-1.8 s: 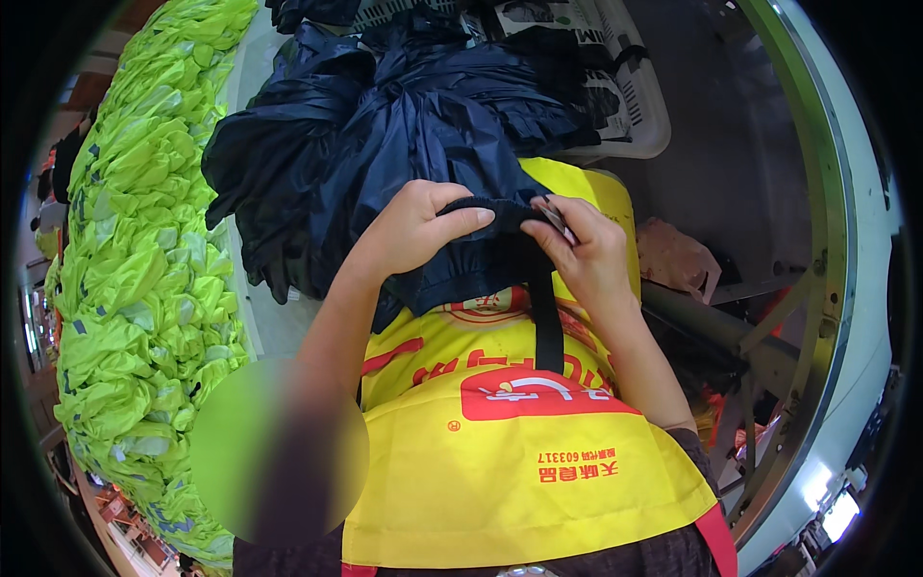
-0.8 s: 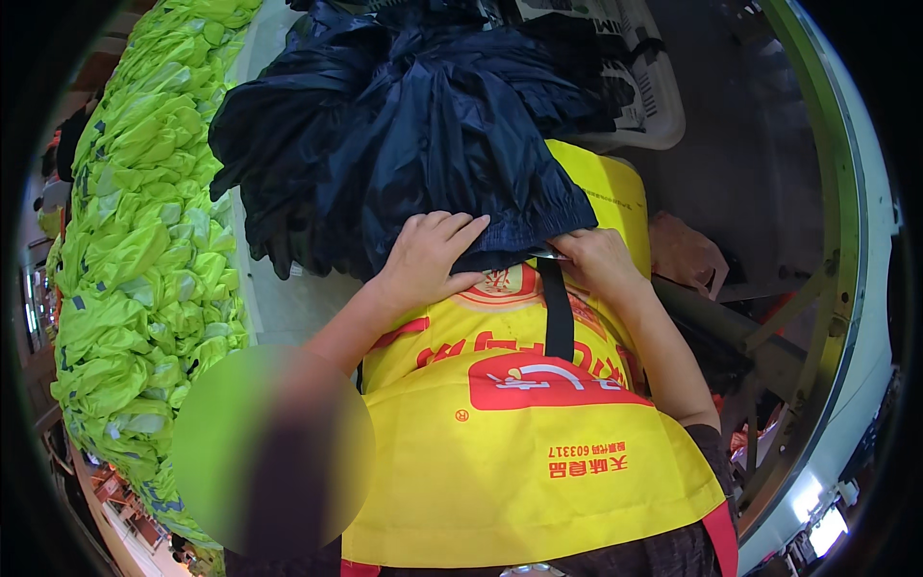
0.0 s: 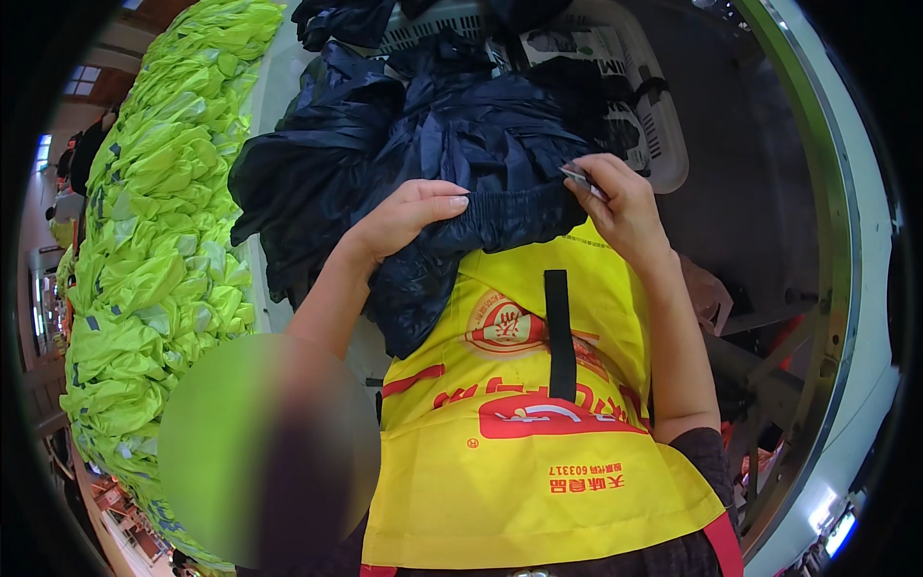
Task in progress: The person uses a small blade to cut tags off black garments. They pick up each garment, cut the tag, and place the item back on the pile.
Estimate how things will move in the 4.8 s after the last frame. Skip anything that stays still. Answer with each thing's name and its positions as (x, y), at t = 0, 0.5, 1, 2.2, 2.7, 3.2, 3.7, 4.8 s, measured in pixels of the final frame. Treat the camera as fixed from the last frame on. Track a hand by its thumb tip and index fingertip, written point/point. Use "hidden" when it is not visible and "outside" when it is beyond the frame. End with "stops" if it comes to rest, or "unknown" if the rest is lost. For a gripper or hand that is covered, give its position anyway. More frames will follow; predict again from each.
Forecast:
small metal thread snips: (581, 180) (607, 89) (639, 225) (536, 169) (541, 172) (534, 164) (503, 161) hidden
dark navy elastic-waist pants: (487, 176) (506, 129) (475, 189) (482, 222) (486, 222) (488, 222) (489, 223) (561, 149)
left hand: (461, 203)/(477, 210) (468, 141)/(469, 122) (459, 278)/(494, 255) (495, 183)/(488, 163) (491, 160)/(486, 163) (483, 156)/(480, 159) (482, 154)/(480, 156) (504, 58)/(515, 28)
right hand: (568, 188)/(573, 171) (559, 84)/(563, 81) (596, 241)/(605, 207) (514, 180)/(527, 187) (519, 178)/(529, 187) (531, 170)/(539, 165) (508, 170)/(526, 174) (607, 197)/(604, 182)

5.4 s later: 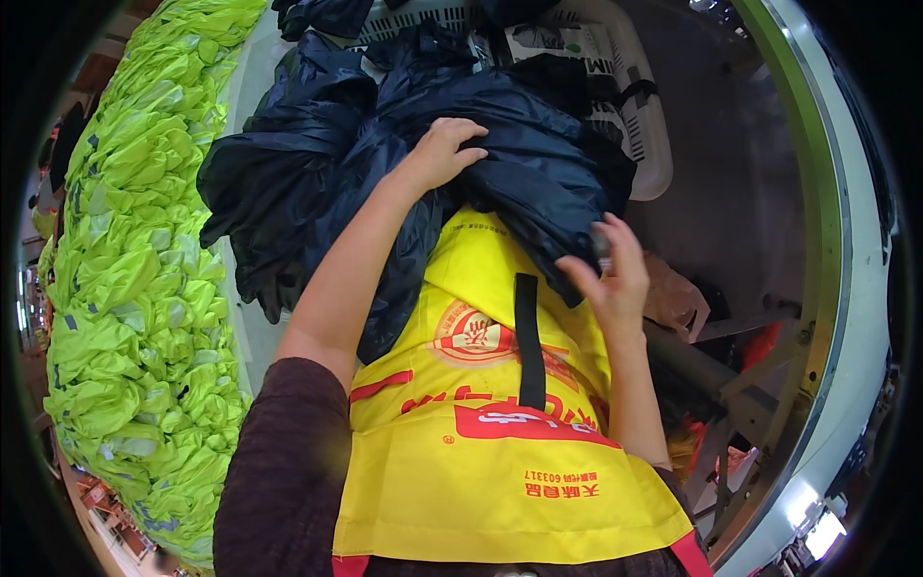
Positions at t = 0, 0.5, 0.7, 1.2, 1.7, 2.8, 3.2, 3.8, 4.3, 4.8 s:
small metal thread snips: (603, 257) (538, 279) (539, 277) (499, 169) (528, 155) (629, 193) (587, 205) (481, 239) (372, 279) (492, 223)
dark navy elastic-waist pants: (526, 162) (521, 174) (519, 173) (508, 175) (502, 184) (518, 150) (286, 132) (325, 169) stops
left hand: (481, 149)/(484, 135) (495, 144)/(479, 148) (469, 119)/(460, 119) (475, 188)/(459, 183) (459, 215)/(447, 192) (526, 243)/(533, 183) (239, 167)/(242, 136) (497, 189)/(496, 182) (417, 142)/(411, 144) (397, 61)/(406, 69)
right hand: (578, 257)/(602, 233) (551, 279)/(552, 276) (545, 281)/(548, 275) (493, 170)/(507, 171) (509, 154)/(518, 163) (576, 203)/(599, 205) (319, 280)/(303, 258) (241, 443)/(243, 433) (372, 301)/(357, 304) (477, 234)/(465, 239)

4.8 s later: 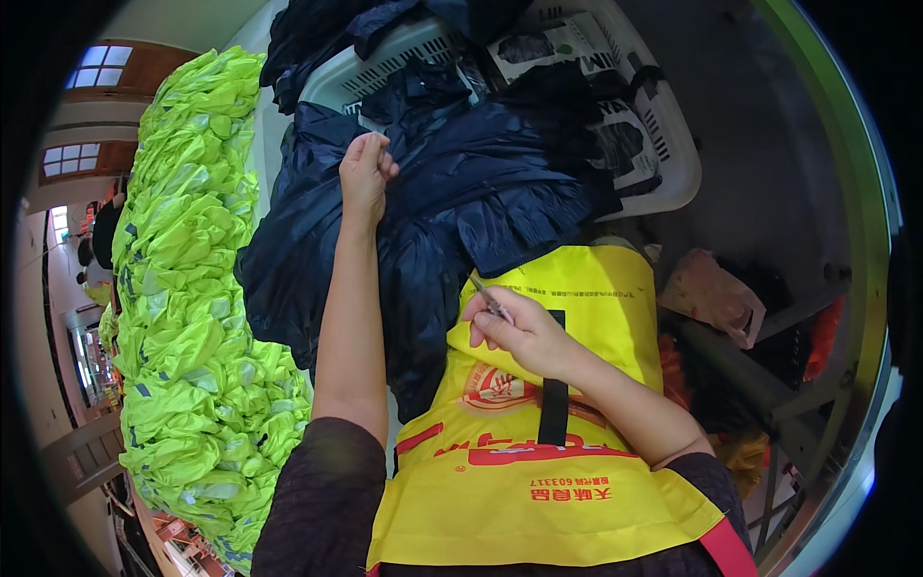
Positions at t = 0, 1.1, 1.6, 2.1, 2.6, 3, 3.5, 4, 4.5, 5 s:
small metal thread snips: (492, 301) (530, 304) (603, 258) (589, 251) (606, 259) (530, 255) (521, 275) (547, 219) (526, 206) (489, 185)
dark navy pants with white tag: hidden (333, 194) (483, 238) (491, 235) (468, 255) (459, 266) (452, 275) (467, 310) stops
left hand: (373, 135)/(385, 140) (331, 241)/(334, 217) (520, 357)/(519, 302) (498, 266)/(494, 238) (398, 284)/(408, 266) (419, 304)/(393, 263) (447, 244)/(467, 212) (467, 325)/(485, 308) (496, 318)/(498, 318) (497, 316)/(491, 320)
right hand: (477, 318)/(469, 322) (486, 294)/(487, 275) (582, 252)/(590, 267) (568, 251)/(577, 262) (571, 259)/(582, 241) (522, 259)/(523, 247) (512, 279)/(513, 268) (515, 241)/(523, 232) (487, 223)/(511, 214) (446, 206)/(473, 200)

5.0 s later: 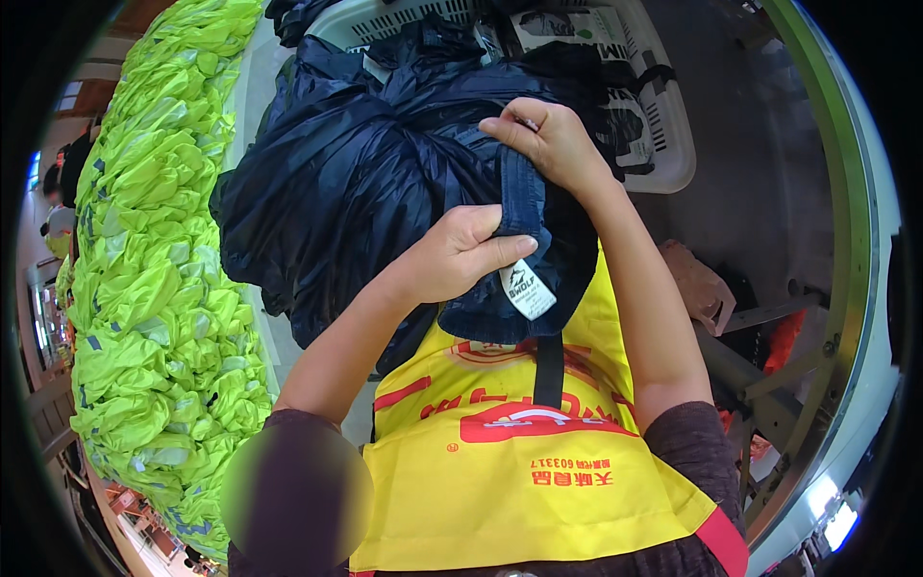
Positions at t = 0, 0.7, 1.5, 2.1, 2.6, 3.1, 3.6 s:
small metal thread snips: (528, 124) (552, 140) (535, 184) (531, 199) (527, 211) (539, 216) hidden
left hand: (525, 249)/(514, 254) (516, 194)/(524, 191) (516, 213)/(517, 210) (512, 219)/(507, 223) (512, 228)/(518, 224) (512, 233)/(514, 232) (513, 242)/(510, 239)
right hand: (483, 135)/(505, 138) (533, 149)/(510, 147) (501, 178)/(499, 179) (569, 203)/(550, 207) (536, 221)/(528, 220) (546, 219)/(534, 233) (543, 211)/(534, 223)

